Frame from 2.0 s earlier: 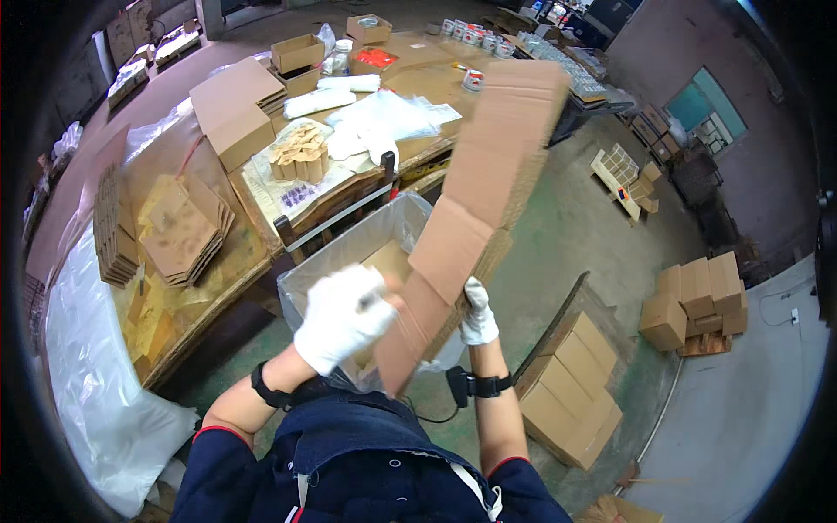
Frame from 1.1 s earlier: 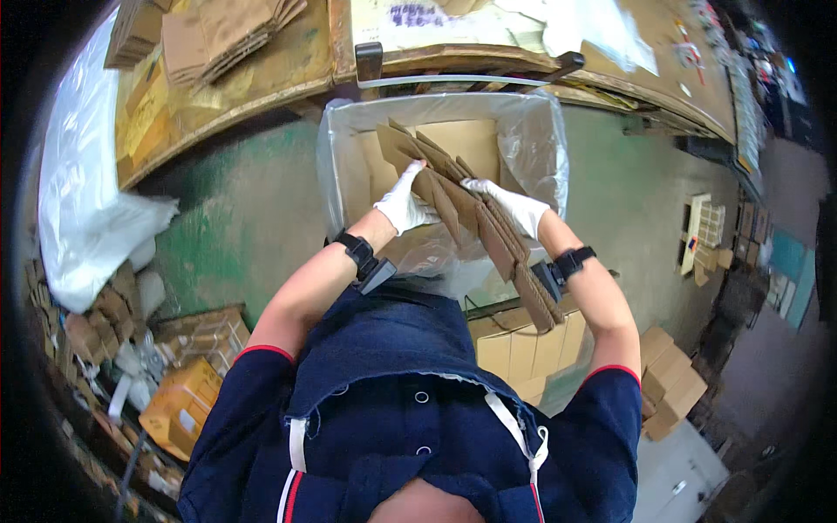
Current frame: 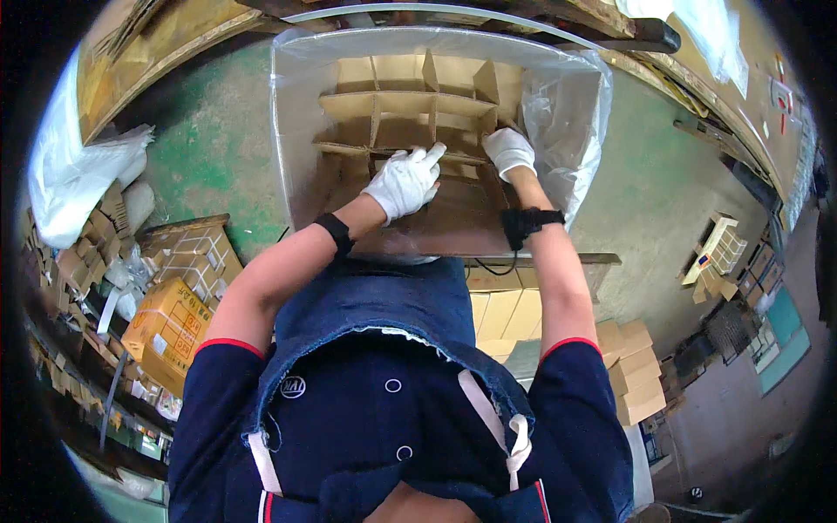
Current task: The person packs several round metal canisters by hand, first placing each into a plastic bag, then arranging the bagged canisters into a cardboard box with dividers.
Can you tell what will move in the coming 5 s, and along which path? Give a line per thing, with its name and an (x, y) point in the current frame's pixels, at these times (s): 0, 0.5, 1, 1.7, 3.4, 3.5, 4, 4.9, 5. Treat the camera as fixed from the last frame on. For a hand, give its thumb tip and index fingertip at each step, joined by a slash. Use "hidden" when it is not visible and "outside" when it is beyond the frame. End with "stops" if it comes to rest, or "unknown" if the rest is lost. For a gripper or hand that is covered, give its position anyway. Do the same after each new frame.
cardboard divider grid: (418, 137) (414, 120) (427, 118) (425, 126) stops
round metal canister: (780, 95) (780, 95) (780, 95) (780, 95) (780, 95) (780, 95) (781, 92) (762, 93) (765, 96)
clear plastic bag: hidden hidden hidden hidden hidden hidden outside (665, 13) outside
left hand: (437, 187)/(433, 172) (424, 178)/(434, 161) (376, 183)/(374, 174) (362, 301)/(367, 283) (691, 23)/(692, 6) outside outside (666, 13)/(653, 0) (668, 7)/outside
right hand: (484, 130)/(498, 140) (480, 127)/(486, 135) (480, 170)/(488, 175) (495, 278)/(500, 266) (710, 227)/(703, 223) (730, 200)/(724, 194) (786, 98)/(784, 93) (762, 90)/(759, 89) (765, 92)/(760, 89)

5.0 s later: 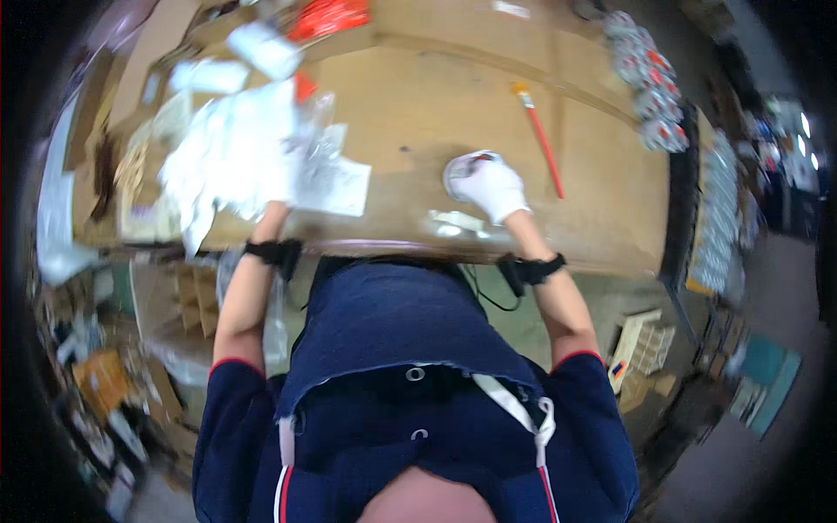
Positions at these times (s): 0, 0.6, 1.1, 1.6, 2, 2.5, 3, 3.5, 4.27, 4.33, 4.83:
round metal canister: (466, 177) (427, 160) (389, 146) (380, 143) (348, 70) (363, 66) stops
round metal canister: hidden (654, 131) (654, 131) (654, 131) (654, 131) (646, 136) (641, 124) (613, 136) (475, 189) (471, 189) (481, 187)
round metal canister: hidden hidden hidden hidden (672, 132) (672, 132) (649, 119) (622, 105) (486, 139) (484, 140) (492, 142)
clear plastic bag: (311, 141) (340, 132) (388, 142) (389, 144) (361, 76) (369, 69) stops
clear plastic bag: hidden hidden hidden hidden hidden hidden hidden hidden (269, 184) (276, 187) (293, 184)
left hand: (288, 173)/(286, 165) (376, 156)/(380, 139) (369, 152)/(373, 124) (389, 174)/(390, 158) (359, 91)/(359, 78) (356, 137)/(366, 128) (373, 167)/(385, 155) (272, 191)/(267, 172) (259, 153)/(249, 155) (261, 160)/(253, 162) (294, 175)/(289, 169)
right hand: (447, 173)/(453, 174) (374, 156)/(371, 161) (381, 148)/(391, 145) (429, 155)/(432, 149) (654, 139)/(653, 136) (639, 138)/(647, 138) (650, 119)/(640, 102) (625, 129)/(615, 116) (489, 175)/(483, 157) (488, 179)/(486, 162) (468, 209)/(489, 195)

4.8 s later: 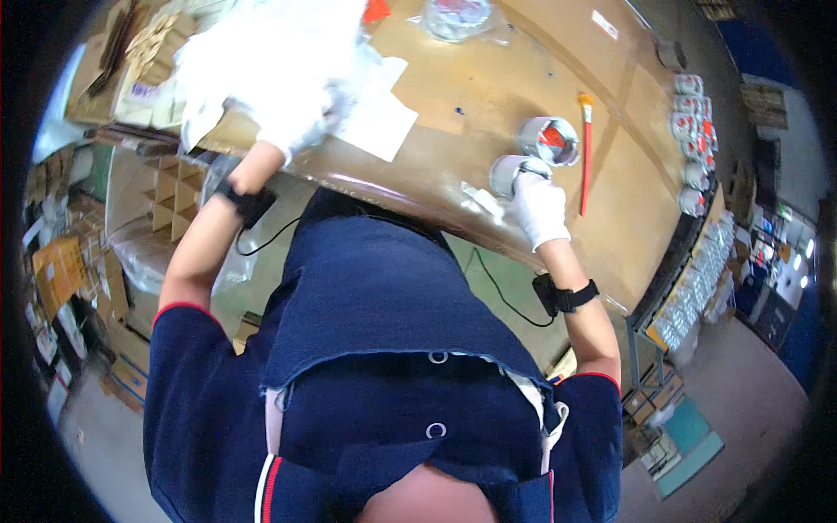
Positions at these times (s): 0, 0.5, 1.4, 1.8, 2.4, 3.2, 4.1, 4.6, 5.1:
round metal canister: (456, 14) (456, 14) (456, 14) (456, 14) (456, 14) (448, 8) (156, 214) (201, 172) (201, 172)
round metal canister: (518, 177) (428, 150) (445, 121) (440, 100) (419, 92) (434, 56) (176, 201) (219, 179) (219, 179)
clear plastic bag: (459, 20) (459, 20) (459, 20) (459, 20) (459, 20) (455, 12) (156, 206) (203, 171) (203, 171)
clear plastic bag: (327, 105) (397, 99) (428, 97) (461, 118) (416, 94) (437, 62) (178, 196) (219, 179) (219, 179)
left hand: (333, 96)/(328, 88) (397, 113)/(403, 103) (433, 109)/(430, 108) (431, 180)/(440, 161) (396, 97)/(404, 85) (444, 39)/(451, 30) (173, 200)/(165, 194) (222, 190)/(221, 181) (291, 116)/(289, 92)
right hand: (498, 192)/(522, 187) (441, 131)/(428, 129) (465, 113)/(449, 113) (444, 97)/(445, 73) (415, 115)/(418, 114) (498, 171)/(496, 160) (337, 145)/(329, 139) (287, 150)/(276, 145) (355, 178)/(353, 173)

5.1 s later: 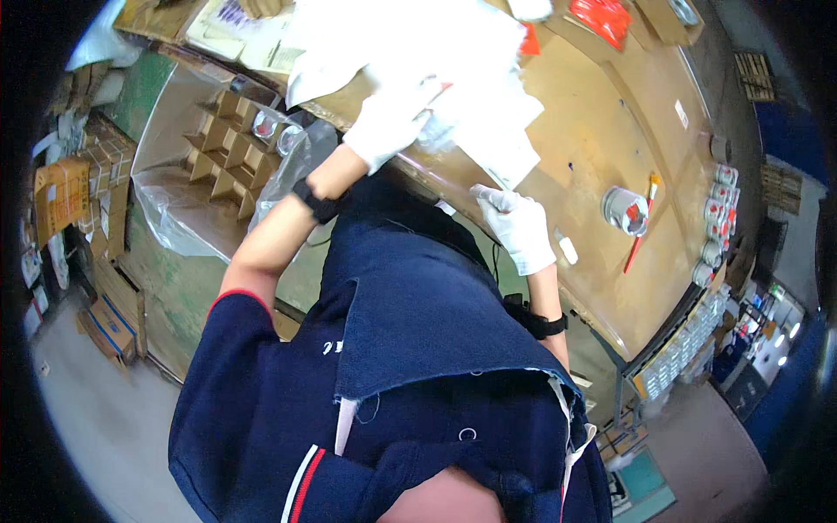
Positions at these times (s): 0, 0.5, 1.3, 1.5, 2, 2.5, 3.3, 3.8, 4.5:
round metal canister: (625, 211) (624, 206) (587, 230) (555, 204) (560, 147) (579, 164) (560, 161) (599, 94) (604, 86)
clear plastic bag: hidden (409, 95) (454, 92) (528, 164) (572, 135) (598, 195) (561, 169) (602, 103) (605, 91)
left hand: (435, 116)/(440, 91) (418, 49)/(404, 45) (460, 111)/(459, 98) (529, 168)/(524, 160) (572, 204)/(574, 190) (567, 249)/(570, 236) (546, 190)/(560, 171) (580, 116)/(596, 102) (532, 192)/(546, 185)
right hand: (482, 202)/(477, 194) (617, 234)/(617, 229) (579, 230)/(585, 232) (577, 204)/(565, 194) (571, 155)/(560, 149) (572, 154)/(574, 146) (577, 179)/(576, 173) (712, 268)/(705, 270) (708, 229)/(709, 221)

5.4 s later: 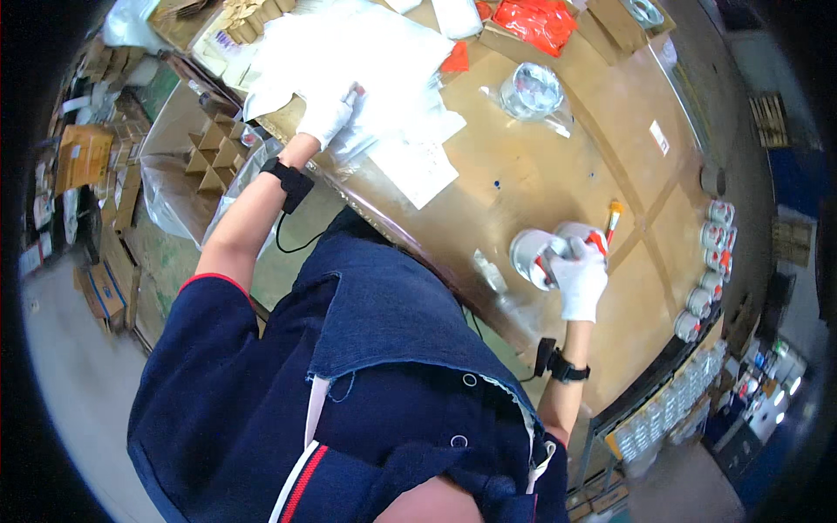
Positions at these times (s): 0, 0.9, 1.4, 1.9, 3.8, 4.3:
round metal canister: (531, 92) (531, 92) (531, 92) (531, 92) (197, 157) (207, 108)
round metal canister: (534, 255) (506, 248) (448, 182) (473, 175) (221, 175) (228, 118)
round metal canister: (581, 245) (559, 240) stops
clear plastic bag: (532, 98) (532, 98) (532, 98) (532, 98) (200, 151) (206, 107)
clear plastic bag: (360, 120) (396, 118) (410, 163) (492, 193) (235, 172) (233, 120)
left hand: (357, 92)/(352, 86) (395, 116)/(397, 105) (431, 168)/(438, 158) (447, 218)/(465, 193) (230, 172)/(227, 150) (227, 121)/(223, 109)
right hand: (555, 248)/(568, 248) (500, 250)/(511, 248) (459, 174)/(450, 170) (458, 165)/(463, 161) (431, 194)/(426, 187) (359, 175)/(356, 171)

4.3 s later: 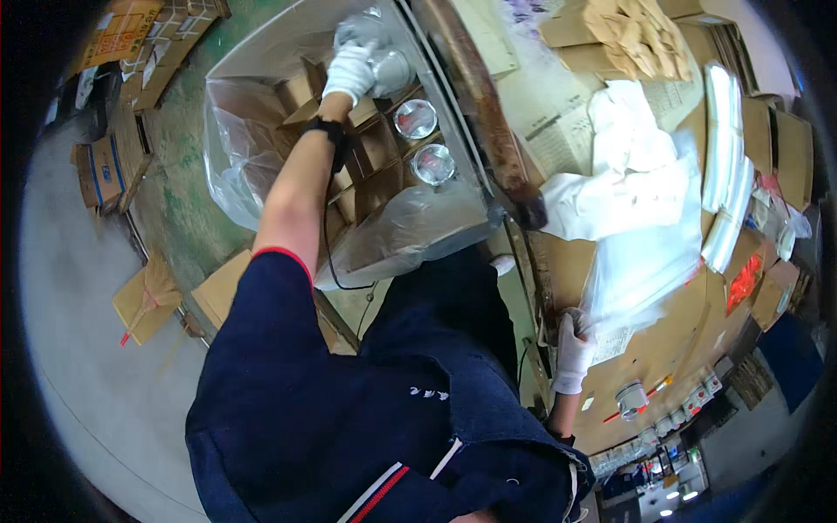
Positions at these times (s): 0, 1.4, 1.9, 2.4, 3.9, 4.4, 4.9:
round metal canister: (632, 400) (631, 401) (630, 383) (609, 397) (638, 355) (685, 306) (693, 331)
clear plastic bag: hidden (612, 244) (612, 234) (626, 288) (637, 351) (679, 309) (689, 332)
left hand: (378, 68)/(379, 46) (642, 233)/(629, 211) (605, 234)/(599, 221) (631, 282)/(641, 272) (633, 361)/(645, 352) (661, 318)/(668, 310) (620, 362)/(627, 359)
right hand: (565, 315)/(565, 310) (627, 398)/(622, 400) (624, 381)/(626, 380) (607, 398)/(605, 391) (620, 352)/(622, 347) (602, 451)/(603, 444) (642, 449)/(645, 447)

